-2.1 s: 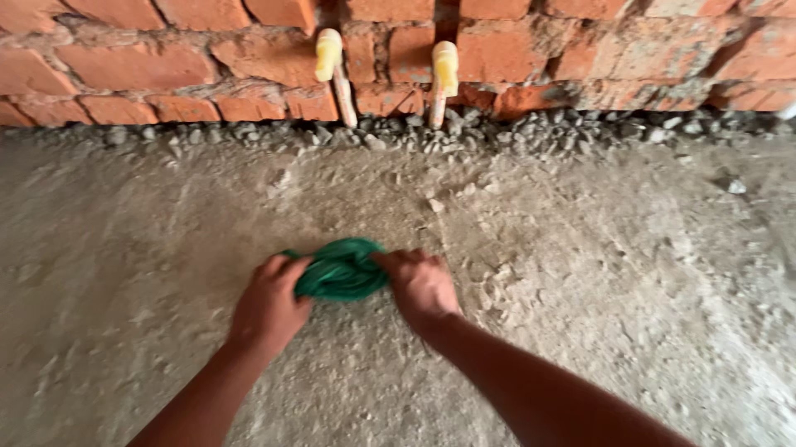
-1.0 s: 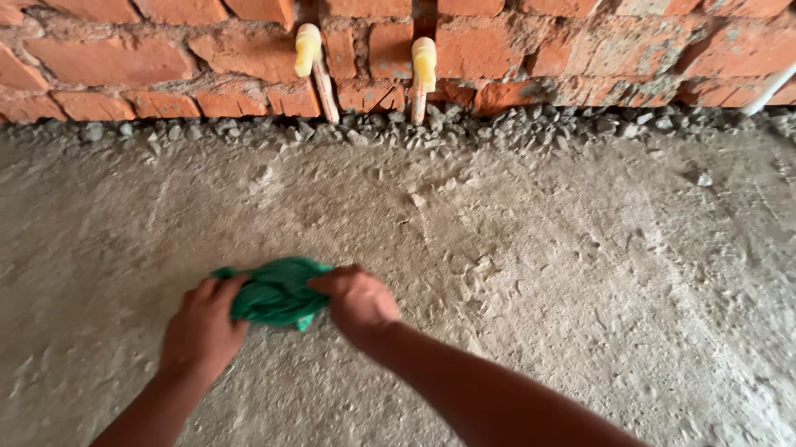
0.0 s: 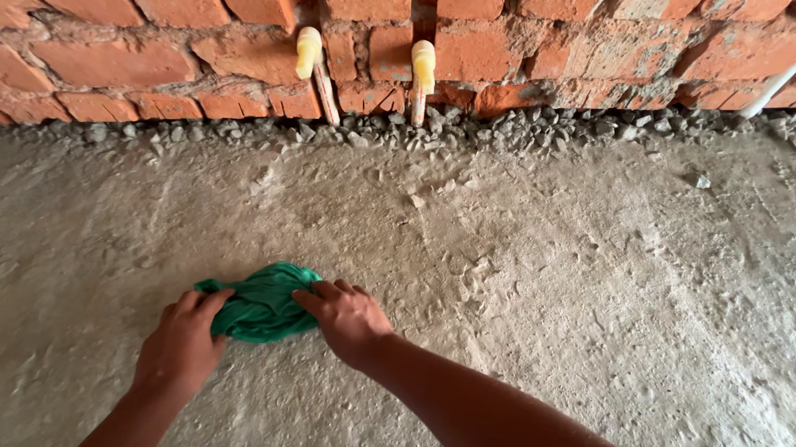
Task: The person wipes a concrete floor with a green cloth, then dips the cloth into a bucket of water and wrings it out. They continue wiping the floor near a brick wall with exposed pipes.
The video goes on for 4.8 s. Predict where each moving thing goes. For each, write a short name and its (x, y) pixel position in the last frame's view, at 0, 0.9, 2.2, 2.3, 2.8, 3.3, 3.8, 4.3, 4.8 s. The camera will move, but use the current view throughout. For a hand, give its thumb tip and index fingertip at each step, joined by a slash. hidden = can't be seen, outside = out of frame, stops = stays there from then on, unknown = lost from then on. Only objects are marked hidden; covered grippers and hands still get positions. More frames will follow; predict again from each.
green cloth: (266, 304) (441, 251) (397, 282) (404, 287) (558, 263) (449, 287) (515, 259) (499, 270) (394, 310)
left hand: (221, 342)/(228, 291) (404, 259)/(412, 227) (358, 319)/(367, 270) (363, 322)/(371, 271) (512, 290)/(526, 253) (390, 296)/(404, 267) (465, 289)/(471, 247) (460, 271)/(448, 268) (334, 327)/(349, 291)
right hand: (327, 310)/(297, 291) (463, 304)/(471, 247) (468, 301)/(430, 279) (472, 296)/(428, 277) (605, 251)/(580, 240) (499, 289)/(481, 270) (574, 245)/(543, 241) (544, 260)/(521, 242) (444, 313)/(423, 285)

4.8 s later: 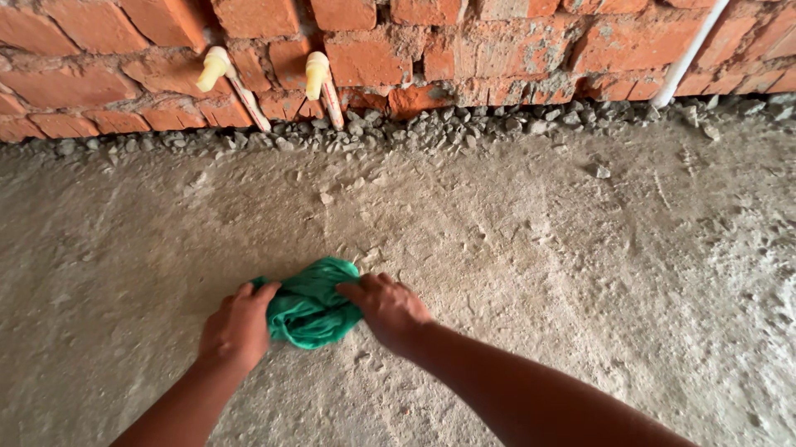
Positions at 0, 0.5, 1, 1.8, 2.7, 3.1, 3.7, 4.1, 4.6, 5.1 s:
green cloth: (313, 304) (452, 255) (386, 275) (420, 259) (348, 286) (418, 257) (381, 271) (353, 278) (464, 258) (341, 276)
left hand: (256, 320)/(275, 287) (401, 280)/(414, 248) (329, 277)/(344, 246) (390, 295)/(391, 245) (310, 279)/(321, 264) (379, 279)/(385, 247) (333, 280)/(348, 256) (308, 273)/(321, 257) (425, 259)/(428, 242) (292, 285)/(297, 270)
right hand: (357, 307)/(338, 280) (491, 244)/(479, 238) (416, 297)/(414, 249) (445, 259)/(434, 242) (385, 293)/(367, 274) (454, 246)/(440, 245) (414, 261)/(401, 260) (401, 273)/(380, 270) (502, 243)/(486, 239) (371, 290)/(372, 281)

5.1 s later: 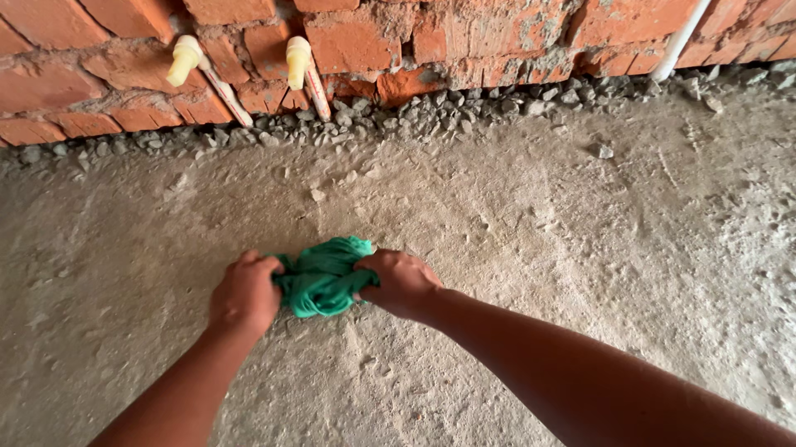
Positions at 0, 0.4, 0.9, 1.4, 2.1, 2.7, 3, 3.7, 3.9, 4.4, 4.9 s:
green cloth: (323, 277) (400, 244) (415, 255) (317, 281) (422, 247) (328, 273) (411, 236) (309, 286) (331, 275) (456, 251) (336, 285)
left hand: (271, 288)/(276, 272) (363, 270)/(366, 213) (373, 244)/(376, 244) (271, 278)/(277, 263) (378, 257)/(386, 234) (275, 278)/(289, 260) (363, 246)/(374, 227) (257, 285)/(276, 271) (281, 277)/(297, 262) (411, 265)/(426, 241) (283, 285)/(300, 263)
right hand: (355, 290)/(356, 280) (446, 225)/(430, 219) (447, 241)/(434, 226) (356, 274)/(341, 268) (459, 231)/(447, 217) (366, 266)/(355, 259) (450, 219)/(438, 214) (350, 288)/(338, 279) (375, 267)/(359, 264) (494, 231)/(483, 230) (381, 288)/(369, 284)

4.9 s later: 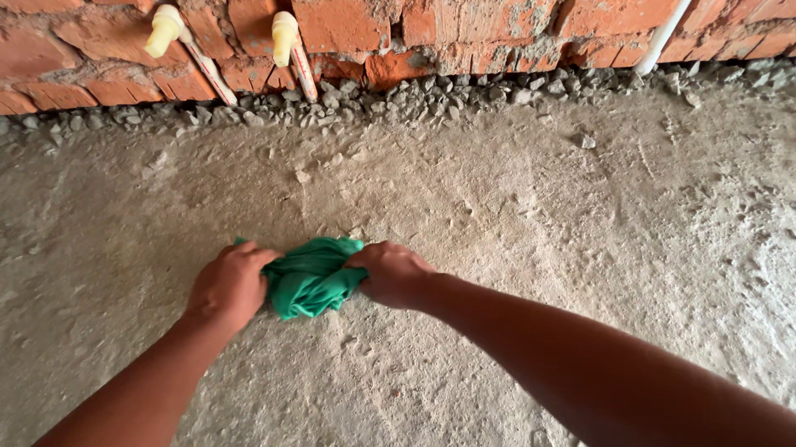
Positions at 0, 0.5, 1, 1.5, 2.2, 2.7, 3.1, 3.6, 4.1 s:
green cloth: (313, 277) (408, 242) (391, 249) (294, 275) (279, 278) (294, 267) (281, 279) (138, 337) (245, 304)
left hand: (259, 276)/(278, 254) (366, 256)/(379, 221) (333, 273)/(370, 249) (245, 315)/(266, 277) (275, 328)/(252, 295) (270, 321)/(276, 280) (244, 324)/(259, 298) (89, 377)/(112, 335) (213, 341)/(211, 311)
right hand: (358, 281)/(347, 278) (458, 215)/(440, 217) (432, 236)/(424, 241) (315, 304)/(317, 257) (309, 297)/(302, 265) (324, 299)/(313, 260) (308, 302)/(305, 270) (190, 358)/(169, 340) (297, 301)/(284, 297)

